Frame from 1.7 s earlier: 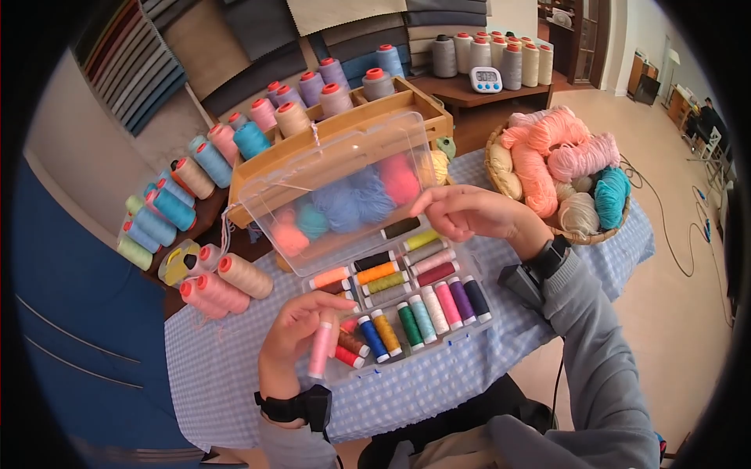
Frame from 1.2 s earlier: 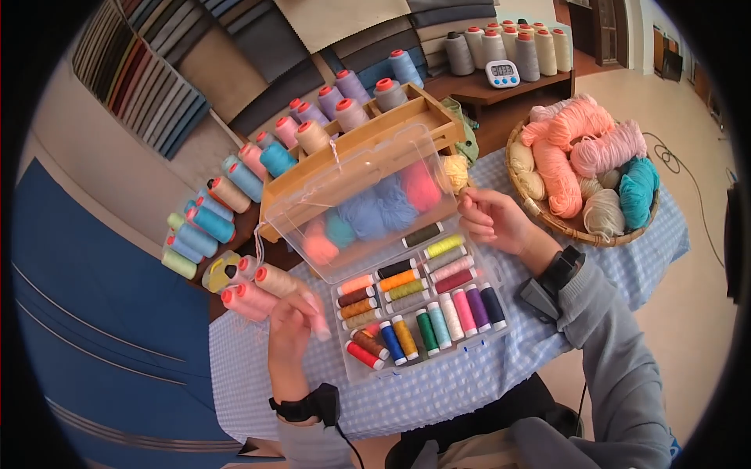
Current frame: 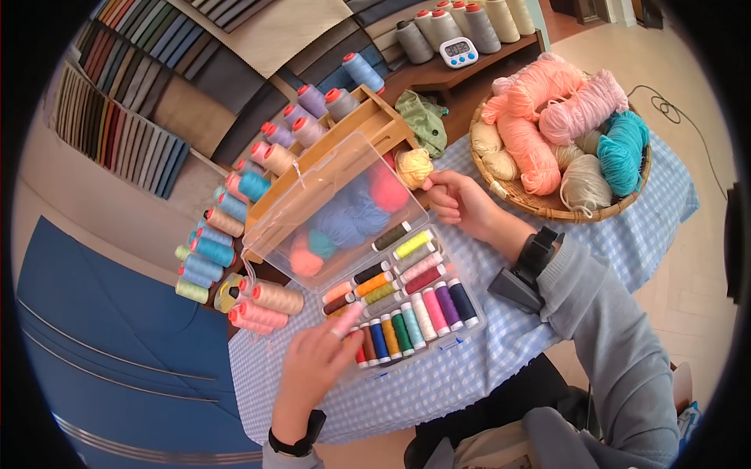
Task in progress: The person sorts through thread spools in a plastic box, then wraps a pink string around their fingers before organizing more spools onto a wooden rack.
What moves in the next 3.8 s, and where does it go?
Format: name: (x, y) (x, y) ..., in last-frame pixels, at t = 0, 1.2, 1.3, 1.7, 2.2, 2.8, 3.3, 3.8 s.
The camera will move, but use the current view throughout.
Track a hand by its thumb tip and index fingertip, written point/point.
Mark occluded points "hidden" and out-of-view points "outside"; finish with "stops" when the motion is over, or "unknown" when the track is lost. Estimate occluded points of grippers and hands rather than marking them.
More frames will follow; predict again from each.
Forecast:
light pink thread spool: (347, 320) (323, 365) (328, 368) (326, 358) hidden hidden hidden hidden
dark olive thread spool: (391, 236) (391, 236) (391, 236) (391, 236) (393, 234) (351, 281) (338, 361) (336, 361)
left hand: (350, 347)/(359, 336) (330, 339)/(324, 338) (340, 344)/(335, 348) (336, 326)/(333, 333) (389, 243)/(377, 234) (348, 296)/(335, 280) (324, 369)/(340, 360) (330, 360)/(325, 345)

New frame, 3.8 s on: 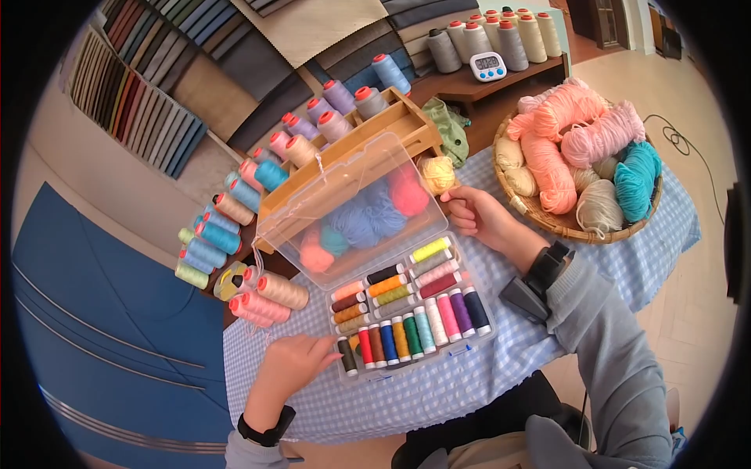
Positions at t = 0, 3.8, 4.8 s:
light pink thread spool: hidden (347, 347) (412, 285)
left hand: (336, 358)/(333, 343) (351, 338)/(350, 316) (437, 364)/(434, 309)

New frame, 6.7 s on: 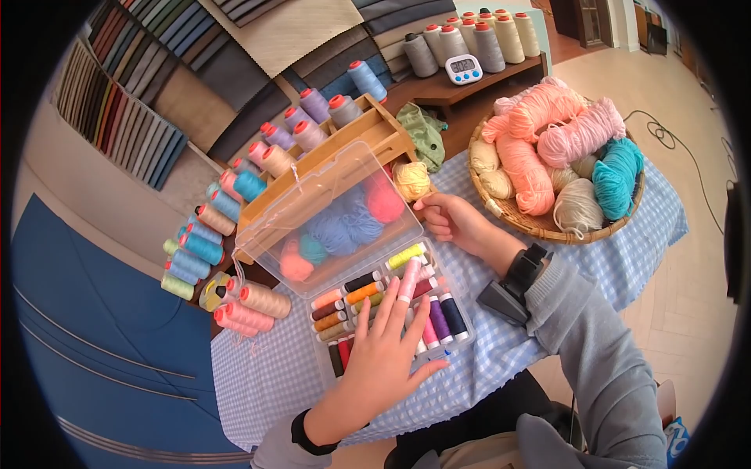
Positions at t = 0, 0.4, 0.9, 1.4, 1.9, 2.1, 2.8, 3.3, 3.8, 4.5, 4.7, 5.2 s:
light pink thread spool: (410, 281) (431, 306) (414, 290) (418, 278) (361, 289) (320, 305) (287, 366) (278, 367) (279, 366) (278, 334) (285, 331) (248, 304)
left hand: (446, 362)/(425, 307) (456, 392)/(438, 338) (447, 363)/(426, 324) (452, 338)/(426, 322) (398, 358)/(386, 309) (366, 378)/(346, 323) (310, 410)/(296, 370) (291, 378)/(274, 341) (296, 380)/(282, 351) (211, 331)/(267, 317) (214, 324)/(268, 316) (183, 353)/(242, 304)

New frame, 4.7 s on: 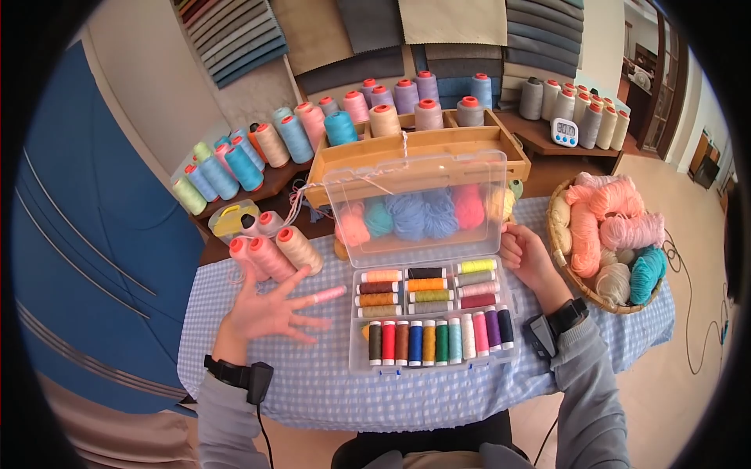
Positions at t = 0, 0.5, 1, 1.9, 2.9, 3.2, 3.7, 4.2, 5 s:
light pink thread spool: (329, 294) (332, 252) (437, 287) hidden hidden hidden (426, 315) (423, 304) hidden
left hand: (245, 256)/(314, 271) (212, 280)/(313, 249) (344, 341)/(442, 357) (375, 364)/(439, 370) (366, 354)/(439, 366) (366, 346)/(439, 358) (352, 349)/(434, 360) (349, 347)/(435, 346) (343, 339)/(431, 349)
right hand: (510, 225)/(503, 231) (511, 225)/(505, 231) (506, 258)/(508, 275) (447, 329)/(441, 313) (437, 325)/(435, 306) (436, 321)/(435, 300) (433, 325)/(430, 299) (437, 318)/(440, 305) (423, 311)/(440, 301)

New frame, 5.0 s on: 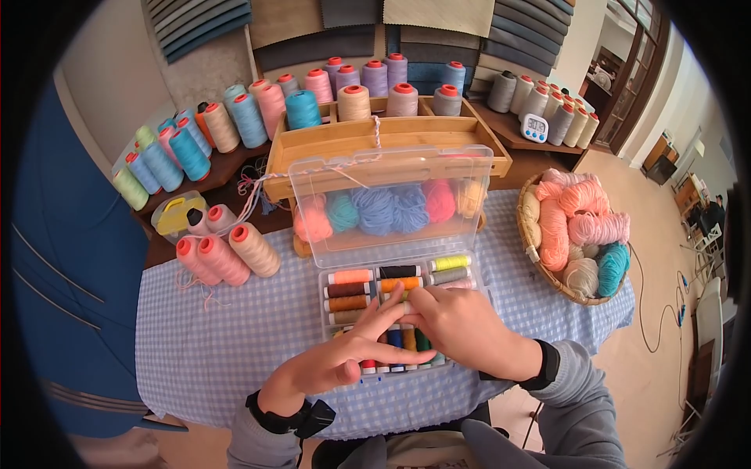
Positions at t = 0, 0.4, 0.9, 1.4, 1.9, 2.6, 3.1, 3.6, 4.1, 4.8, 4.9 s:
light pink thread spool: hidden hidden hidden hidden hidden hidden hidden (425, 354) (417, 358) (378, 357) (365, 355)
left hand: (346, 372)/(425, 360) (344, 366)/(434, 354) (348, 360)/(396, 276) (381, 359)/(406, 278) (442, 393)/(437, 292) (407, 427)/(407, 332) (425, 443)/(414, 357) (379, 397)/(388, 368) (371, 394)/(376, 369) (338, 378)/(305, 334) (344, 383)/(312, 335)
right hand: (409, 318)/(426, 306) (408, 313)/(420, 296) (406, 305)/(421, 295) (411, 300)/(430, 290) (441, 311)/(454, 304) (416, 354)/(433, 346) (415, 371)/(412, 352) (428, 358)/(435, 346) (422, 362)/(421, 350) (386, 373)/(376, 358) (382, 377)/(370, 360)

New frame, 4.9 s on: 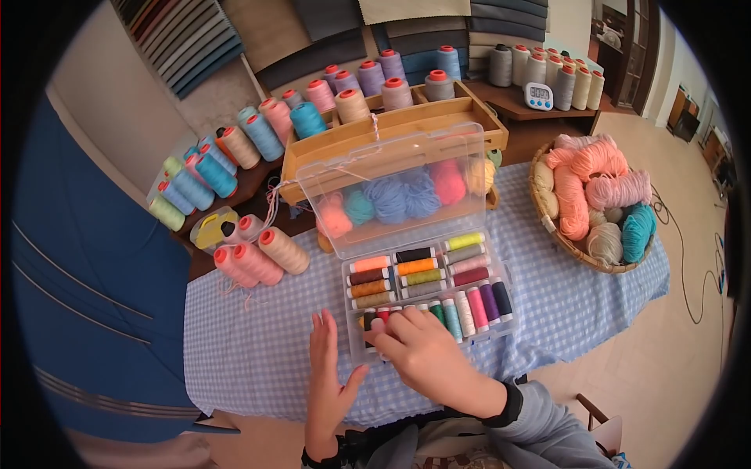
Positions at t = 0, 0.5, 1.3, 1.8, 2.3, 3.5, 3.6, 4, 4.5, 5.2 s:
light pink thread spool: (379, 334) (357, 347) (358, 337) (359, 339) (360, 340) (360, 340) (360, 340) (360, 340) (357, 337) (282, 378)
dark olive thread spool: (368, 321) (368, 321) (368, 321) (368, 321) (368, 321) (368, 321) (368, 321) (368, 321) (368, 336) (296, 378)
clear plastic thread box with hinged lid: (422, 277) (422, 277) (422, 277) (422, 277) (422, 277) (418, 276) (419, 278) (422, 292) (425, 295) (368, 340)
red thread spool: (383, 315) (383, 315) (383, 315) (383, 315) (383, 315) (383, 315) (383, 315) (383, 315) (396, 333) (312, 378)
brown thread spool: (399, 328) (399, 328) (399, 328) (399, 328) (399, 328) (399, 328) (399, 328) (399, 328) (407, 332) (324, 378)
left hand: (364, 363)/(331, 318) (333, 378)/(318, 322) (377, 355)/(356, 313) (410, 368)/(386, 322) (341, 339)/(304, 296) (309, 240)/(326, 215) (305, 243)/(333, 220) (312, 260)/(329, 245) (369, 334)/(362, 332) (267, 395)/(285, 370)
right hand: (394, 354)/(381, 337) (377, 360)/(367, 323) (496, 315)/(500, 284) (497, 322)/(499, 291) (502, 320)/(504, 290) (510, 195)/(483, 197) (506, 197)/(479, 201) (502, 203)/(479, 206) (488, 215)/(466, 224) (496, 208)/(473, 220)

